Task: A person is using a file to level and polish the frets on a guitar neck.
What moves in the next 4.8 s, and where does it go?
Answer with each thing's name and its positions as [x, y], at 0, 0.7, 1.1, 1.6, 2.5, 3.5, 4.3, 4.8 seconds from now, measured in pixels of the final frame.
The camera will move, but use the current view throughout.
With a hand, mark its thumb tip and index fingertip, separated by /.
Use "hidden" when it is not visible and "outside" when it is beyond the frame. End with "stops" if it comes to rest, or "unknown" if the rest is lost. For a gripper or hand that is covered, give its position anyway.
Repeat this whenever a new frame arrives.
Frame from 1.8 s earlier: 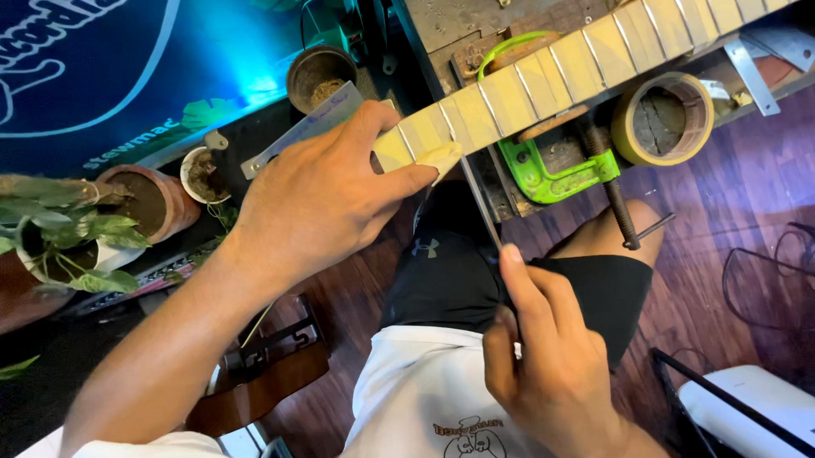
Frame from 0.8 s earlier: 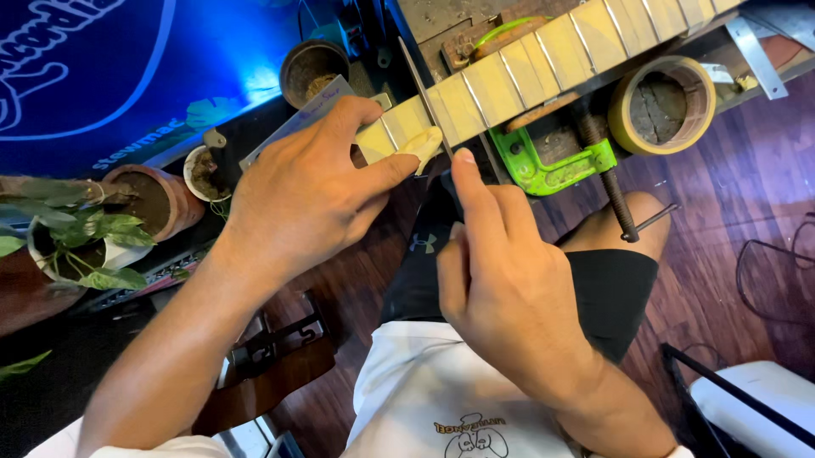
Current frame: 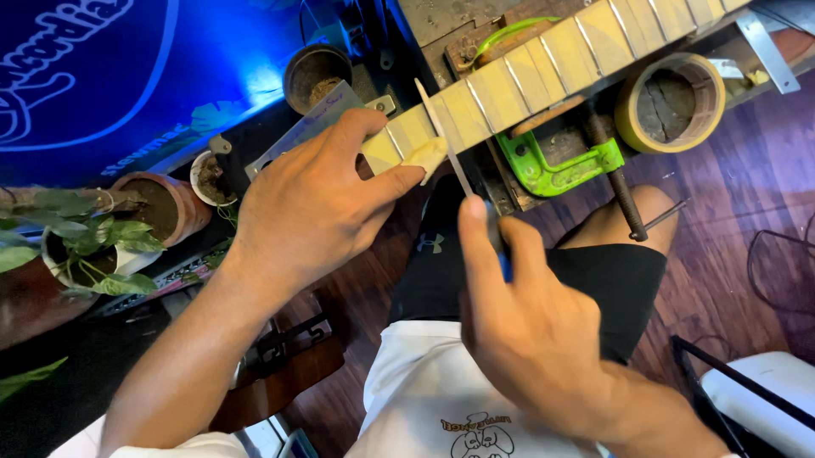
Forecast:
fret file with black and blue handle: [469, 192] [487, 230] [474, 200] [500, 255] [475, 201] [497, 245] [509, 229] [468, 177]
left hand: [395, 189]/[411, 172] [394, 193]/[411, 171] [383, 195]/[409, 177] [387, 194]/[408, 174] [389, 192]/[407, 175] [400, 188]/[377, 136] [394, 183]/[409, 159] [387, 188]/[408, 168]
right hand: [482, 268]/[476, 202] [512, 306]/[503, 239] [490, 286]/[483, 212] [525, 312]/[496, 266] [520, 283]/[481, 211] [530, 311]/[490, 257] [538, 291]/[540, 229] [488, 253]/[485, 185]

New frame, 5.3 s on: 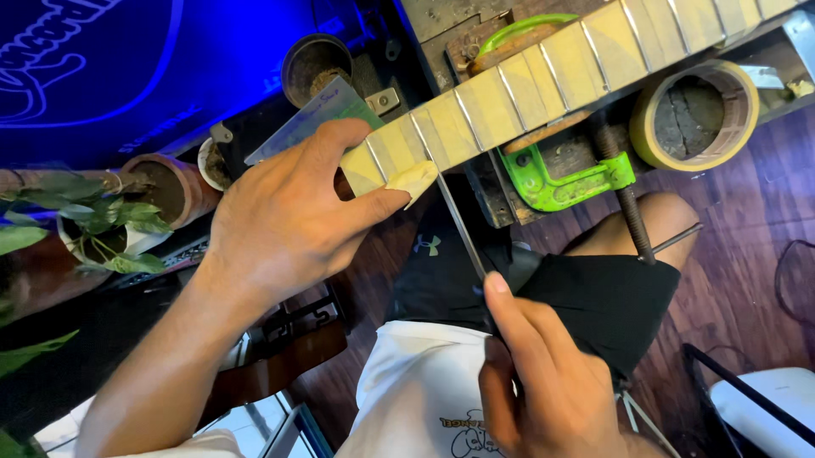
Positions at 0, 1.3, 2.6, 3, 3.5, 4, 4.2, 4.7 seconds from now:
fret file with black and blue handle: [480, 272] [489, 272] [455, 198] [481, 235] [443, 181] [456, 198] [471, 221] [464, 227]
left hand: [392, 202]/[360, 134] [388, 198]/[393, 171] [382, 196]/[397, 183] [379, 201]/[394, 181] [355, 199]/[392, 186] [369, 188]/[385, 186] [362, 194]/[387, 187] [368, 194]/[391, 177]
right hand: [502, 350]/[501, 281] [517, 346]/[509, 272] [488, 269]/[477, 202] [501, 315]/[509, 241] [468, 247]/[458, 174] [484, 264]/[474, 192] [494, 290]/[501, 218] [486, 300]/[483, 228]

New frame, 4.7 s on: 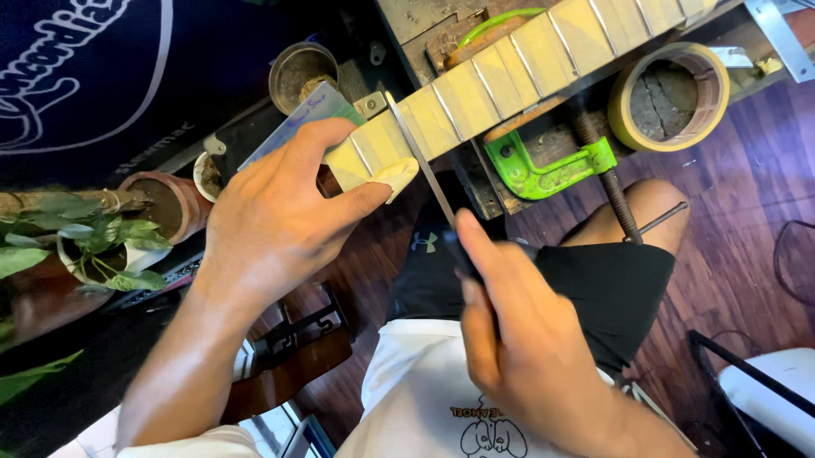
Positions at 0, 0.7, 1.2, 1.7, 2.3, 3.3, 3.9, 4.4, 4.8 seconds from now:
fret file with black and blue handle: [451, 220] [426, 172] [459, 230] [436, 195] [478, 271] [431, 185] [446, 211] [448, 211] [431, 184]
left hand: [358, 196]/[378, 178] [356, 193]/[377, 183] [354, 191]/[375, 179] [355, 194]/[378, 176] [373, 200]/[379, 169] [367, 201]/[384, 180] [381, 202]/[362, 147] [364, 198]/[384, 174] [361, 199]/[385, 183]
right hand: [477, 289]/[469, 220] [449, 244]/[442, 173] [487, 302]/[499, 224] [465, 266]/[463, 192] [511, 350]/[502, 261] [450, 258]/[449, 177] [466, 289]/[466, 209] [469, 285]/[467, 205] [462, 262]/[457, 186]

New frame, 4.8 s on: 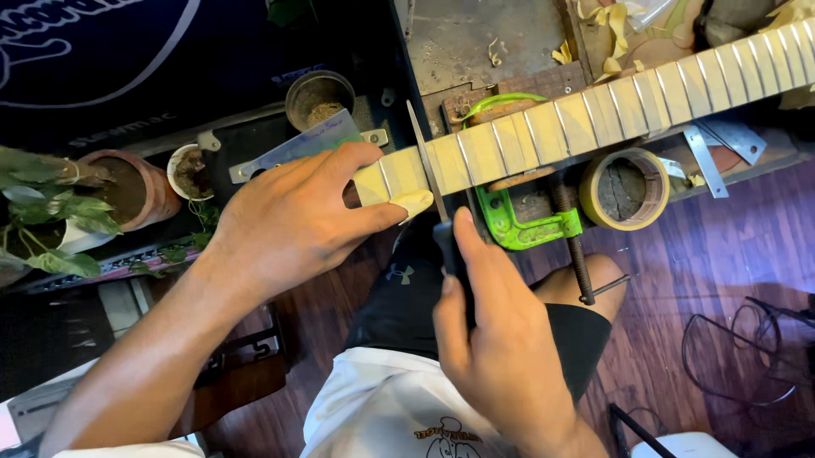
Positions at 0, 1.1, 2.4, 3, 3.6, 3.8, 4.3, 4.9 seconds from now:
fret file with black and blue handle: [442, 216] [466, 264] [462, 299] [453, 269] [434, 200] [458, 279] [455, 288] [438, 215]
left hand: [369, 218]/[396, 208] [370, 218]/[393, 202] [372, 219]/[397, 199] [376, 222]/[395, 196] [380, 215]/[392, 200] [381, 219]/[395, 200] [385, 219]/[386, 190] [376, 220]/[397, 205]
right hand: [457, 290]/[465, 222] [478, 331]/[493, 266] [468, 359]/[463, 315] [465, 333]/[459, 281] [435, 282]/[442, 212] [469, 352]/[461, 292] [467, 356]/[453, 301] [436, 294]/[444, 226]

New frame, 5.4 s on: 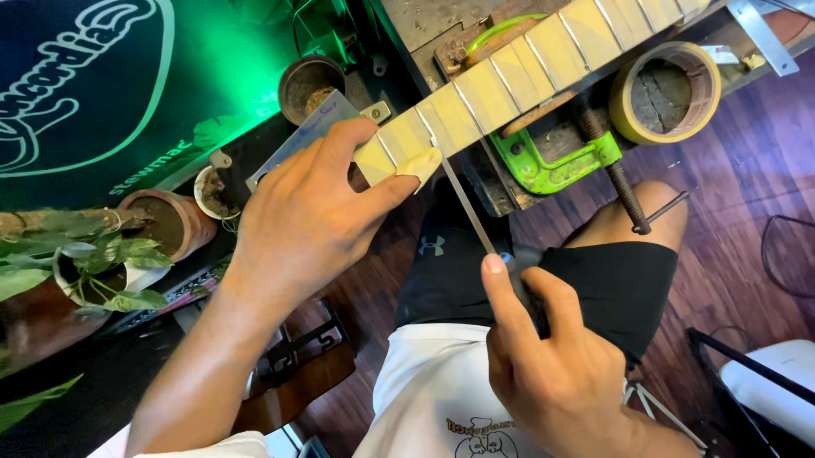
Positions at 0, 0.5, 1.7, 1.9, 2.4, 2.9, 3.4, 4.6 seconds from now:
fret file with black and blue handle: [490, 249] [491, 247] [456, 186] [471, 233] [484, 234] [457, 175] [446, 160] [471, 208]
folded wad of yellow masking tape: [420, 165] [423, 173] [421, 172] [413, 182] [425, 174] [423, 166] stops
left hand: [393, 191]/[404, 169] [404, 194]/[373, 142] [380, 192]/[402, 185] [391, 196]/[374, 141] [398, 206]/[387, 150] [394, 197]/[407, 174] [379, 198]/[403, 179] [392, 200]/[396, 162]
right hand: [527, 318]/[492, 264] [523, 314]/[493, 262] [476, 254]/[475, 190] [492, 297]/[490, 238] [502, 292]/[502, 236] [474, 246]/[473, 179] [464, 243]/[462, 166] [494, 266]/[467, 218]

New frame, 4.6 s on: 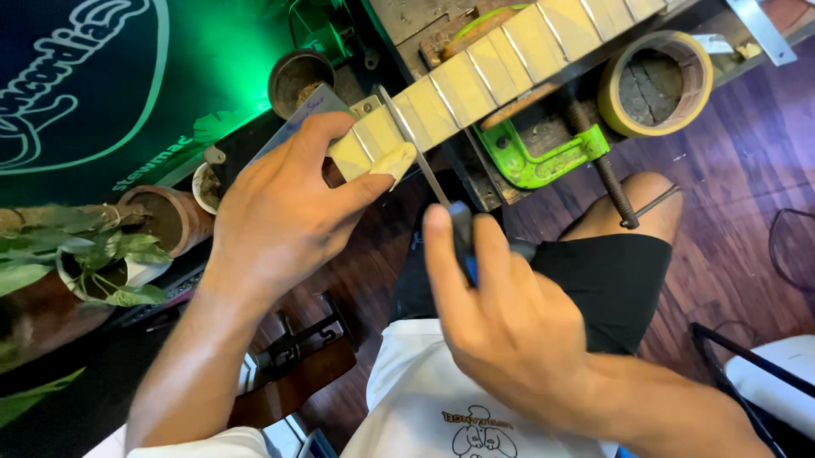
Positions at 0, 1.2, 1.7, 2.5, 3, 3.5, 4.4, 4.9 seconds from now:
fret file with black and blue handle: [443, 201] [478, 244] [467, 239] [470, 238] [474, 218] [446, 194] [513, 240] [496, 242]
folded wad of yellow masking tape: [395, 162] [402, 165] [396, 164] [403, 162] [407, 159] [408, 160] [378, 98] [386, 163]
left hand: [371, 194]/[374, 156] [362, 194]/[386, 174] [363, 187]/[379, 172] [373, 191]/[385, 167] [359, 191]/[387, 168] [367, 195]/[391, 168] [378, 181]/[375, 114] [376, 181]/[383, 178]
right hand: [466, 260]/[440, 212] [521, 305]/[485, 258] [487, 299]/[485, 246] [489, 297]/[488, 236] [499, 287]/[504, 222] [472, 260]/[467, 196] [534, 311]/[540, 249] [523, 303]/[519, 237]

